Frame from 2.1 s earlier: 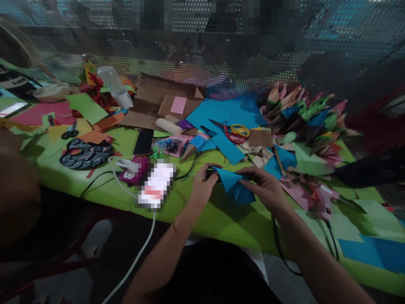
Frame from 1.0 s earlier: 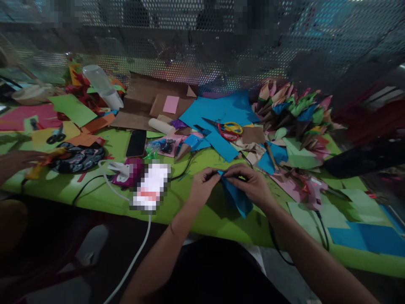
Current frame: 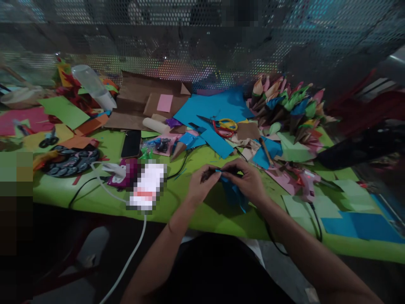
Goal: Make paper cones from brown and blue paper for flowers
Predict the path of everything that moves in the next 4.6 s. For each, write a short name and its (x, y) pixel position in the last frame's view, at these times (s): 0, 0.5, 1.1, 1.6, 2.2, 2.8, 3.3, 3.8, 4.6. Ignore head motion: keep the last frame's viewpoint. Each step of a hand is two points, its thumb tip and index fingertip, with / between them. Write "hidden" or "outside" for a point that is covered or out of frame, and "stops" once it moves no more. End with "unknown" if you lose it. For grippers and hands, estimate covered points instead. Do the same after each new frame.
folded blue paper: (233, 191) (232, 178) (231, 175) (232, 177) (232, 174) (232, 179) stops
left hand: (220, 172)/(220, 173) (210, 164)/(210, 165) (218, 170)/(219, 167) (216, 168)/(221, 166) (215, 169)/(214, 163) (222, 173)/(225, 172) stops
right hand: (220, 171)/(222, 172) (230, 168)/(229, 163) (232, 169)/(232, 166) (233, 168)/(233, 167) (236, 168)/(237, 166) (231, 172)/(232, 170) (232, 172)/(232, 171) (231, 174)/(230, 173) (227, 174)/(228, 175)

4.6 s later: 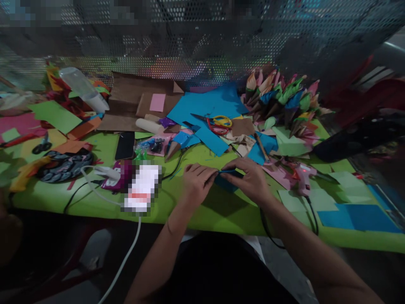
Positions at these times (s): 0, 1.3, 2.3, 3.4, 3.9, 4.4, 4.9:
folded blue paper: (227, 180) (233, 170) (228, 178) (223, 170) (218, 164) (217, 160) (217, 160)
left hand: (217, 173)/(218, 173) (204, 166)/(205, 169) (216, 171)/(216, 169) (217, 173)/(212, 178) (213, 167)/(209, 169) (213, 165)/(206, 170) (210, 163)/(201, 174)
right hand: (220, 172)/(222, 173) (238, 161)/(240, 161) (227, 169)/(229, 171) (222, 171)/(228, 165) (223, 167)/(229, 172) (214, 176)/(214, 175) (213, 175)/(215, 176)

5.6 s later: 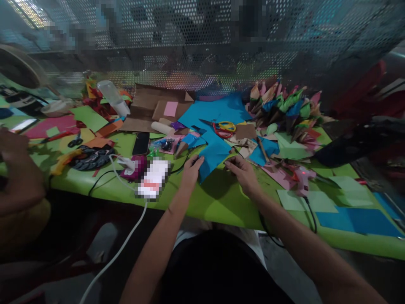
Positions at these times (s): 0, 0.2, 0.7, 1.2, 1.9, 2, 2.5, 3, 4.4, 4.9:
folded blue paper: (213, 156) (218, 159) (220, 164) (226, 175) (223, 176) (221, 177) (216, 177) (218, 175) (214, 168) (217, 171)
left hand: (205, 156)/(200, 162) (212, 160)/(204, 169) (209, 157)/(208, 161) (216, 163)/(216, 168) (215, 163)/(216, 168) (216, 163)/(218, 168) (214, 161)/(218, 165) (216, 164)/(216, 164) (205, 161)/(208, 162) (207, 163)/(211, 164)
right hand: (224, 162)/(227, 166) (231, 157)/(234, 155) (238, 157)/(233, 162) (234, 165)/(228, 165) (228, 170)/(216, 163) (231, 170)/(215, 165) (227, 175)/(214, 165) (225, 171)/(216, 165) (238, 157)/(233, 155) (229, 158)/(230, 163)

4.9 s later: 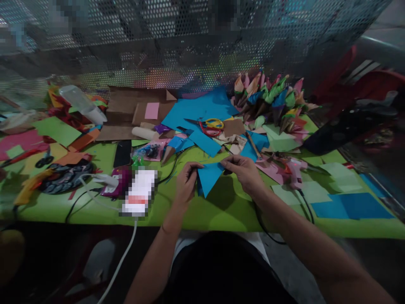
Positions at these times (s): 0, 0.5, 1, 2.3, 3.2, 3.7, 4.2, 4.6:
folded blue paper: (208, 177) (208, 176) (210, 179) (202, 175) (205, 170) (211, 170) (213, 167) (213, 167)
left hand: (196, 169)/(201, 169) (195, 168)/(200, 168) (198, 169)/(203, 170) (192, 167)/(193, 167) (193, 169)/(196, 166) (204, 171)/(202, 168) (204, 169)/(198, 166) (203, 169)/(198, 166)
right hand: (219, 162)/(220, 166) (224, 156)/(220, 163) (218, 164)/(219, 167) (221, 159)/(221, 162) (224, 172)/(213, 158) (214, 171)/(205, 166) (214, 166)/(215, 170) (215, 166)/(222, 166)

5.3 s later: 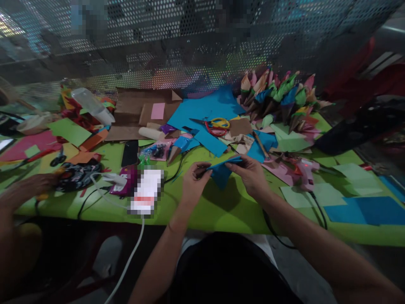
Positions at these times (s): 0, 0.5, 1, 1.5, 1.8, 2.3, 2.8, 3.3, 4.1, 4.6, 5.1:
folded blue paper: (222, 171) (223, 172) (222, 175) (223, 181) (224, 183) (219, 178) (221, 171) (216, 161) (208, 153) (226, 173) (227, 179)
left hand: (213, 171)/(209, 167) (213, 170)/(209, 170) (214, 170)/(212, 172) (216, 171)/(214, 176) (220, 173)/(219, 174) (214, 169)/(212, 174) (212, 166)/(209, 177) (209, 164)/(204, 179) (198, 161)/(197, 175) (217, 172)/(215, 179) (217, 174)/(215, 182)
right hand: (224, 165)/(227, 163) (225, 164)/(227, 162) (221, 167)/(226, 166) (224, 162)/(228, 165) (222, 164)/(229, 169) (235, 153)/(236, 160) (220, 169)/(230, 174) (214, 178)/(219, 179) (219, 171)/(228, 175) (222, 169)/(225, 164) (225, 164)/(229, 163)

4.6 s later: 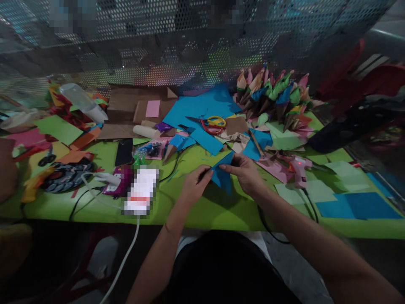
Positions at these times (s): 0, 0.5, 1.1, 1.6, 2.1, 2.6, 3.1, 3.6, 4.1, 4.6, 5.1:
folded blue paper: (222, 171) (223, 178) (214, 168) (218, 167) (220, 174) (220, 176) (213, 169) (215, 171) (209, 166) (210, 165) (213, 166)
left hand: (213, 171)/(211, 178) (213, 172)/(211, 180) (205, 165)/(205, 173) (204, 167)/(203, 177) (206, 169)/(205, 178) (203, 164)/(203, 176) (200, 161)/(200, 174) (209, 168)/(209, 171) (207, 165)/(203, 176) (208, 165)/(207, 176) (209, 169)/(205, 177)
right hand: (217, 168)/(221, 162) (220, 162)/(224, 162) (220, 162)/(220, 161) (218, 168)/(223, 165) (220, 169)/(221, 166) (226, 172)/(220, 170) (223, 162)/(215, 157) (219, 176)/(214, 172) (217, 166)/(221, 172) (219, 168)/(220, 164) (215, 168)/(222, 173)

